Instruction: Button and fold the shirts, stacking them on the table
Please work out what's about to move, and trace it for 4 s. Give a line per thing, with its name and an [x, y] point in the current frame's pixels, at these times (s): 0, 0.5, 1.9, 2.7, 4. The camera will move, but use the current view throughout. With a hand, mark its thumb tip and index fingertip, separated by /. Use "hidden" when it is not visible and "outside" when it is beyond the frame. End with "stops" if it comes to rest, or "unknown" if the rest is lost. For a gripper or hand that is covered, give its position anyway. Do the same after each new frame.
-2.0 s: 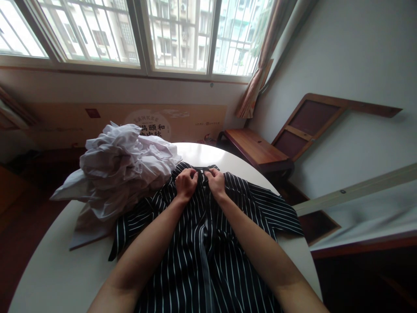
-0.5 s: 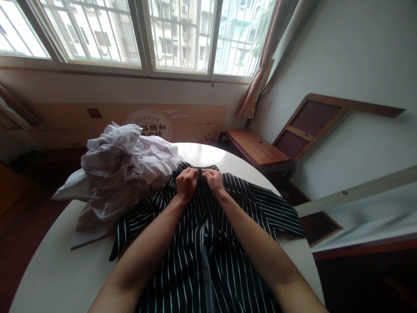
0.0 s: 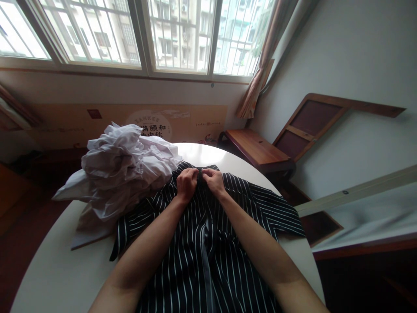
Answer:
left hand: [196, 173]/[199, 173] [201, 171]/[201, 171] [196, 171]/[196, 167] [200, 195]/[198, 179] [203, 179]/[203, 181]
right hand: [202, 174]/[200, 172] [201, 174]/[200, 175] [203, 168]/[202, 170] [206, 186]/[208, 183] [209, 182]/[209, 181]

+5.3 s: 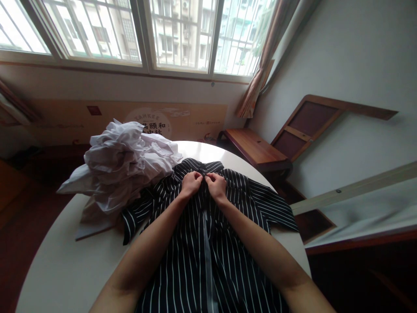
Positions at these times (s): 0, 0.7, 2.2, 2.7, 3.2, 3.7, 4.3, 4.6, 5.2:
black shirt with white stripes: [205, 237] [205, 237] [205, 239] [206, 246] [206, 249] [208, 248] stops
left hand: [201, 177]/[202, 178] [202, 177]/[203, 178] [196, 176]/[196, 175] [205, 206]/[200, 186] [203, 207]/[202, 201] [204, 196]/[203, 195] [204, 195]/[202, 198] [201, 193]/[202, 195] [202, 193]/[201, 193]
right hand: [207, 176]/[205, 175] [206, 176]/[204, 176] [212, 183]/[209, 180] [212, 206]/[208, 188] [203, 198]/[208, 199] [214, 191]/[211, 190] [207, 193]/[204, 193] stops

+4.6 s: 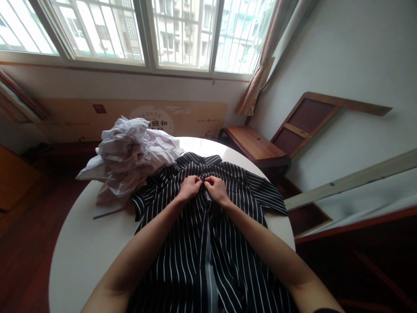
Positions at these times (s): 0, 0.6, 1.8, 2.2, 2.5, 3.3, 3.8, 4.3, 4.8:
black shirt with white stripes: [207, 227] [208, 227] [207, 227] [208, 227] [208, 227] [208, 225] [207, 217] [207, 219] [208, 221]
left hand: [201, 182]/[201, 184] [201, 181]/[201, 182] [200, 178]/[202, 181] [201, 177]/[202, 180] [199, 177]/[201, 180] [199, 185]/[198, 176] [199, 176]/[198, 172] [201, 192]/[198, 186] [209, 198]/[210, 189]
right hand: [206, 182]/[203, 182] [205, 181]/[202, 180] [204, 180]/[203, 180] [204, 180]/[202, 182] [203, 180]/[202, 181] [213, 181]/[216, 172] [214, 170]/[216, 170] [213, 182]/[210, 182] [216, 180]/[218, 182]

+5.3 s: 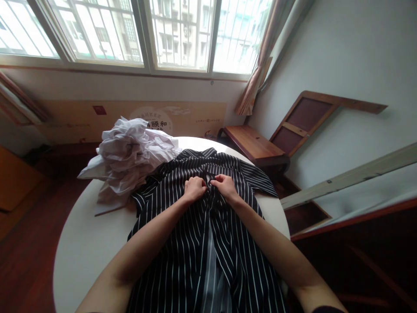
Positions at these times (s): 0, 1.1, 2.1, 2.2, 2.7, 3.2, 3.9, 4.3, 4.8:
left hand: [207, 187]/[205, 188] [203, 181]/[203, 183] [202, 181]/[202, 183] [201, 181]/[202, 183] [202, 181]/[202, 183] [201, 179]/[202, 183] [198, 177]/[197, 177] [200, 189]/[198, 176] [199, 187]/[198, 184]
right hand: [211, 181]/[213, 180] [209, 182]/[206, 181] [209, 182]/[204, 182] [208, 181]/[205, 180] [204, 182]/[204, 181] [204, 183]/[203, 184] [207, 175]/[206, 174] [210, 179]/[210, 170] [212, 176]/[211, 175]

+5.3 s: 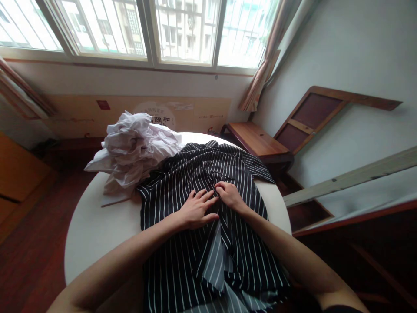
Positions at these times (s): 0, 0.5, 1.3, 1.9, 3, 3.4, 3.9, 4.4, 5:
left hand: [218, 217]/[219, 200] [211, 219]/[212, 210] [212, 209]/[210, 193] [195, 204]/[198, 183] [185, 292]/[179, 284] [210, 239]/[210, 240] [206, 198]/[203, 198] [204, 192]/[201, 196] [204, 190]/[203, 192]
right hand: [217, 187]/[213, 189] [215, 184]/[215, 187] [213, 200]/[207, 193] [221, 195]/[220, 181] outside/[245, 308] [216, 201]/[218, 202] [210, 190]/[211, 192] [208, 190]/[209, 192] [209, 190]/[207, 189]

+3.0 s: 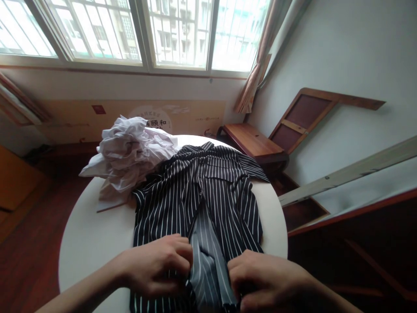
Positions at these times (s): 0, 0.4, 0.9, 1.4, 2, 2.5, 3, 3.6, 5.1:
left hand: [181, 294]/[175, 287] [206, 240]/[206, 241] [203, 200]/[199, 199] [200, 194]/[198, 197] [200, 192]/[200, 194] stops
right hand: outside/[241, 308] [212, 202]/[214, 203] [206, 191]/[207, 193] [205, 192]/[205, 194] [205, 191]/[203, 191] stops

